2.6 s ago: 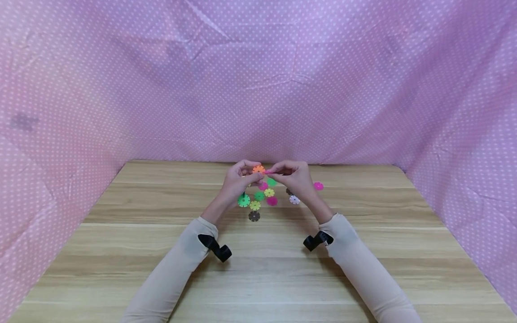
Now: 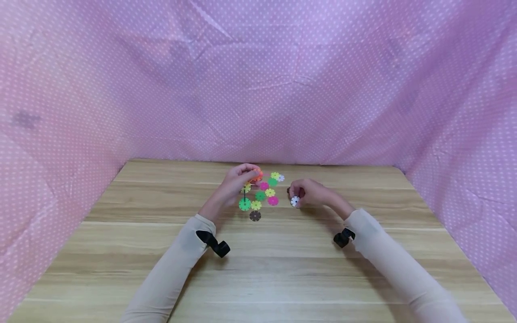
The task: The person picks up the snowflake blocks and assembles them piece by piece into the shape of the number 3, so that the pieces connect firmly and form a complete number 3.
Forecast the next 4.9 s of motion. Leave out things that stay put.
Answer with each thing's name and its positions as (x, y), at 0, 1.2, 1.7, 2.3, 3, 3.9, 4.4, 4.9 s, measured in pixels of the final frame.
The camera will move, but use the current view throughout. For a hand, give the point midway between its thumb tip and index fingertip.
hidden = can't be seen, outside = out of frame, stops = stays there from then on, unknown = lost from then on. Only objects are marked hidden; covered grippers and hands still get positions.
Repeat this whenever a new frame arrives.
white snowflake block: (295, 202) (277, 177) (277, 178) (276, 178) (277, 179) (276, 179) (271, 176) (270, 178)
left hand: (257, 171) (259, 172) (261, 174) (262, 175) (264, 175) (268, 178) (262, 174) (261, 175)
right hand: (293, 203) (279, 174) (277, 176) (278, 176) (279, 177) (278, 177) (277, 185) (271, 202)

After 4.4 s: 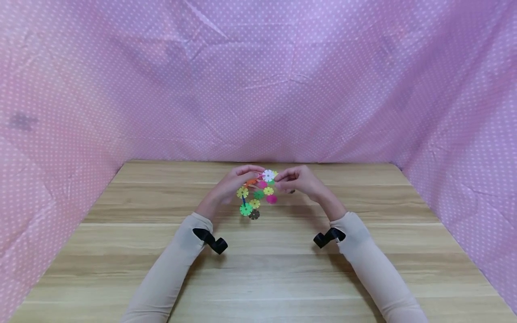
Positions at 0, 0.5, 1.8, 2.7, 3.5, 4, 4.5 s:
pink snowflake block: (271, 199) (271, 199) (272, 199) (275, 204) (278, 202) (278, 179) (274, 171)
right hand: (275, 184) (269, 200) (268, 203) (271, 206) (275, 206) (274, 182) (273, 173)

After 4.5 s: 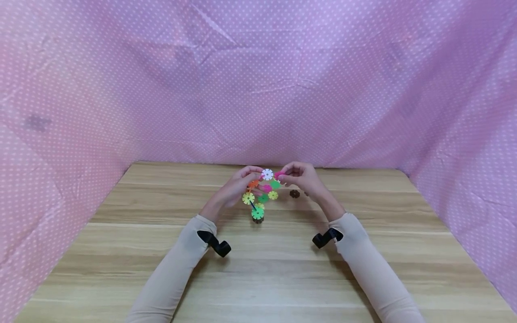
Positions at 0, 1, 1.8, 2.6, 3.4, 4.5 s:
multicolored snowflake block assembly: (250, 194) (252, 196) (250, 200) (250, 200) (234, 193) (234, 197)
white snowflake block: (267, 174) (266, 175) (261, 180) (264, 180) (249, 172) (252, 177)
pink snowflake block: (279, 175) (275, 177) (272, 180) (273, 180) hidden (259, 181)
left hand: (260, 174) (262, 175) (260, 179) (262, 180) (249, 173) (252, 178)
right hand: (279, 177) (276, 180) (270, 182) (271, 182) (264, 193) (255, 221)

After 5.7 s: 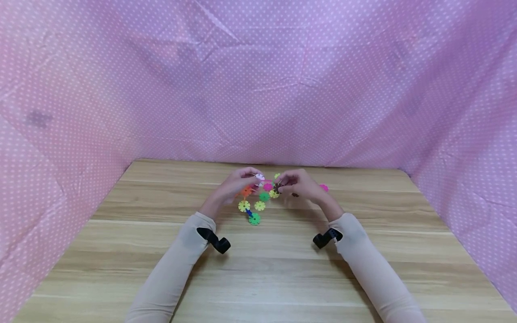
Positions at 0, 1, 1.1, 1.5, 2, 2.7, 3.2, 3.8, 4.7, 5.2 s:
brown snowflake block: (277, 188) (278, 178) stops
right hand: (275, 188) (278, 177) stops

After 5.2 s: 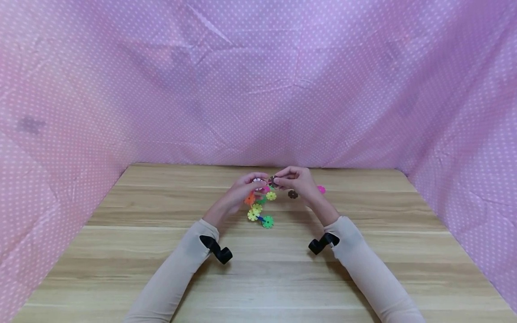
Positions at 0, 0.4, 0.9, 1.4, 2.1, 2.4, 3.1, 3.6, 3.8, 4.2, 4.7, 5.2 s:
white snowflake block: (258, 184) (256, 187) (254, 187) (254, 186) (255, 186) (255, 186) (253, 188) (253, 189) (252, 189) (253, 189) (252, 196) (250, 197)
brown snowflake block: (272, 181) (272, 183) (271, 182) (271, 181) (271, 182) (270, 180) (267, 177) (266, 177) (266, 178) (266, 177) (262, 182) (262, 184)
pink snowflake block: (321, 189) (321, 189) (321, 189) (321, 189) (321, 189) (320, 191) (301, 181) (280, 179) (277, 178) (277, 177) (272, 181) (271, 183)
right hand: (274, 179) (272, 180) (282, 179) (306, 184) (320, 189) (320, 192) (299, 182) (278, 179) (277, 180) (275, 179) (270, 182) (270, 183)

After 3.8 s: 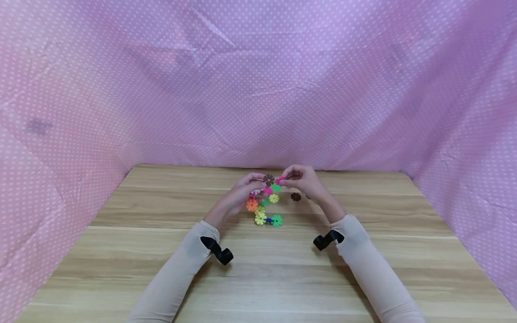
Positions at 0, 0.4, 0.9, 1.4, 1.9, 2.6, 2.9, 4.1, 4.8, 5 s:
pink snowflake block: (280, 180) (280, 179) (275, 183) (274, 185) (271, 185) (271, 185) (271, 186) (271, 187) hidden hidden
right hand: (280, 182) (278, 181) (273, 184) (272, 185) (270, 186) (270, 186) (270, 186) (274, 189) (309, 192) (311, 196)

